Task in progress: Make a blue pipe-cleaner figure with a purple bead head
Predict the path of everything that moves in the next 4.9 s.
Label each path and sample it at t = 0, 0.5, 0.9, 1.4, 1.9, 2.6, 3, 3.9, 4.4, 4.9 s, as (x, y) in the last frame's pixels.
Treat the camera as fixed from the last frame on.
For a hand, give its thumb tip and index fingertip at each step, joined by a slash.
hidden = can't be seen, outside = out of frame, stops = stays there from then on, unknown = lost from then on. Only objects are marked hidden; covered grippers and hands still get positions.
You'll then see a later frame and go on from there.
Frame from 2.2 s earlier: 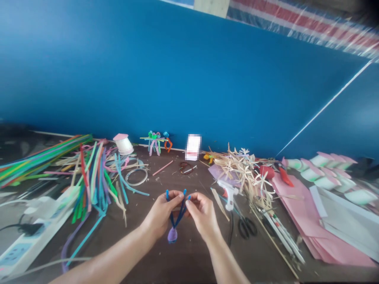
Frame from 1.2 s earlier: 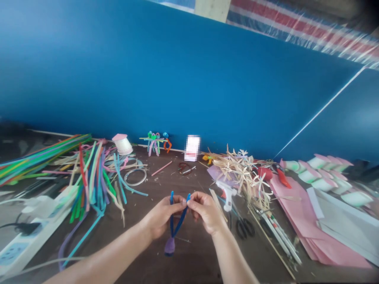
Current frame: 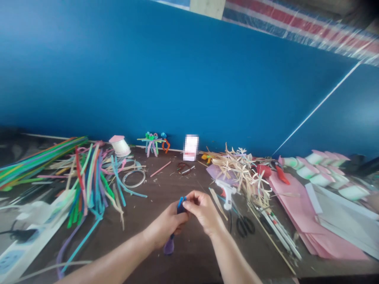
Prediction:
blue pipe-cleaner figure with purple head: (173, 233) (169, 232) (165, 237) (164, 238) (162, 239) (163, 241) (169, 238) (168, 248) (170, 246) (180, 207)
left hand: (191, 215)/(187, 212) (189, 204)/(185, 216) (189, 209)/(180, 219) (185, 204)/(178, 213) (185, 205)/(176, 214) (187, 208)/(178, 216) (188, 204)/(181, 216) (188, 211)/(179, 221) (188, 206)/(179, 216) (186, 201)/(183, 215)
right hand: (183, 203)/(185, 203) (190, 203)/(190, 205) (193, 208)/(193, 210) (193, 204)/(188, 204) (196, 203)/(190, 206) (196, 204)/(193, 211) (193, 202)/(188, 208) (193, 207)/(193, 208) (190, 205)/(191, 205) (185, 200)/(182, 205)

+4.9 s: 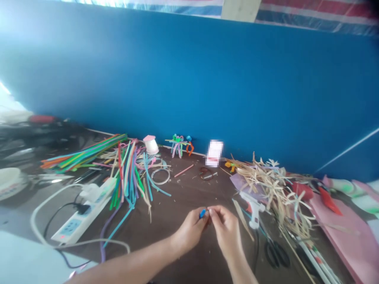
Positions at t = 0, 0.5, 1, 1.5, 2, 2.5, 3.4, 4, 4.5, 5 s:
blue pipe-cleaner figure with purple head: (203, 214) (208, 190) (194, 201) stops
long blue pipe cleaner: hidden hidden hidden hidden hidden hidden hidden (121, 162) (112, 145) (214, 224)
left hand: (212, 210)/(207, 223) (195, 213)/(192, 188) (149, 199)/(149, 197) (131, 188)/(133, 186) (136, 186)/(135, 187) (135, 186)/(136, 181) (132, 178)/(129, 183) (130, 173)/(125, 173) (141, 181)/(137, 178) (197, 238)/(194, 246)
right hand: (211, 209)/(207, 212) (219, 208)/(218, 204) (219, 230)/(218, 225) (212, 236)/(211, 233) (213, 233)/(212, 234) (213, 233)/(211, 234) (214, 233)/(212, 235) (215, 234)/(212, 234) (215, 237)/(212, 237) (202, 239)/(194, 226)

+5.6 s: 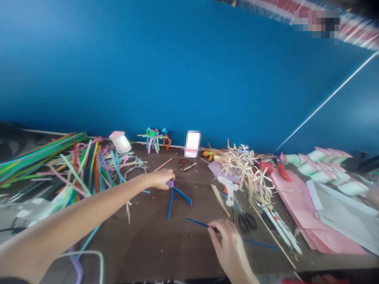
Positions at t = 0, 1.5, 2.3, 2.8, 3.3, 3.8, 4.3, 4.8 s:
blue pipe-cleaner figure with purple head: (175, 193) (183, 214) (182, 212) (182, 213) (182, 212) (182, 210) (180, 206) (180, 201)
long blue pipe cleaner: (231, 234) (213, 225) (221, 227) (222, 224) (223, 223) (227, 236) hidden hidden
left hand: (167, 188)/(175, 183) (173, 217)/(177, 210) (170, 212)/(172, 208) (170, 216)/(172, 211) (172, 213)/(172, 209) (172, 211)/(172, 208) (172, 207)/(174, 206) (173, 203)/(174, 203)
right hand: (213, 228)/(208, 230) (187, 210)/(182, 214) (189, 209)/(183, 216) (190, 211)/(181, 214) (185, 213)/(182, 217) (183, 212)/(176, 212) (185, 211)/(177, 209) (184, 209)/(179, 208)

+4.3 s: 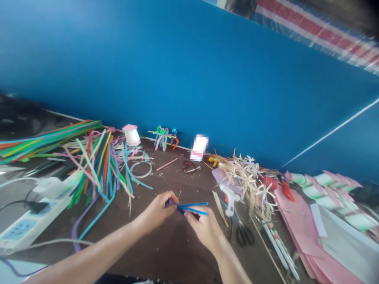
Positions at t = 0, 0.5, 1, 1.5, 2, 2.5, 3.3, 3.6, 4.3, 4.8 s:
blue pipe-cleaner figure with purple head: (182, 207) (183, 202) (182, 205) (182, 216) (186, 214) (184, 206) (188, 207) (189, 211) (189, 206) (187, 206)
long blue pipe cleaner: hidden hidden hidden (264, 271) (240, 238) (234, 241) (224, 262) (224, 259) hidden hidden
left hand: (174, 206)/(176, 206) (176, 203)/(176, 203) (176, 206)/(178, 207) (175, 214)/(178, 214) (178, 213)/(176, 213) (177, 206)/(176, 206) (181, 208)/(180, 213) (182, 213)/(180, 219) (183, 207)/(181, 214) (182, 206)/(180, 211)
right hand: (187, 213)/(180, 210) (186, 211)/(181, 209) (185, 216)/(180, 213) (190, 209)/(187, 211) (182, 213)/(190, 220) (184, 210)/(183, 214) stops

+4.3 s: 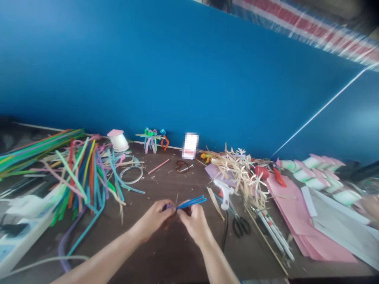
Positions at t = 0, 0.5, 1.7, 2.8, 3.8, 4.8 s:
blue pipe-cleaner figure with purple head: (182, 206) (180, 205) (178, 201) (177, 200) (176, 233) (172, 203)
long blue pipe cleaner: hidden hidden hidden (221, 258) hidden (184, 182)
left hand: (176, 208)/(174, 215) (175, 207)/(173, 212) (172, 203)/(172, 207) (171, 202)/(172, 207) (169, 226)/(169, 228) (170, 201)/(166, 207)
right hand: (179, 210)/(175, 213) (179, 209)/(176, 212) (177, 207)/(173, 207) (179, 212)/(174, 211) (173, 222)/(176, 224) unknown

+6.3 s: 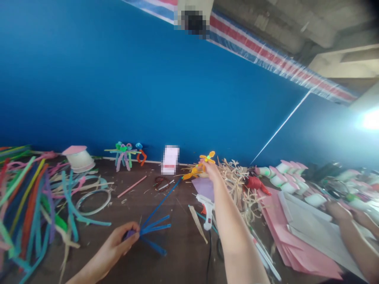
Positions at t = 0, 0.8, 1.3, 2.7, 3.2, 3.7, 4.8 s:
orange pipe-cleaner figure with green neck: (207, 159) (189, 159) hidden (193, 161) stops
orange pipe-cleaner figure: (193, 172) (191, 191) (191, 191) (203, 165) (204, 161) (208, 157) (171, 157)
right hand: (201, 159)/(199, 159) (186, 160)/(186, 159) unknown

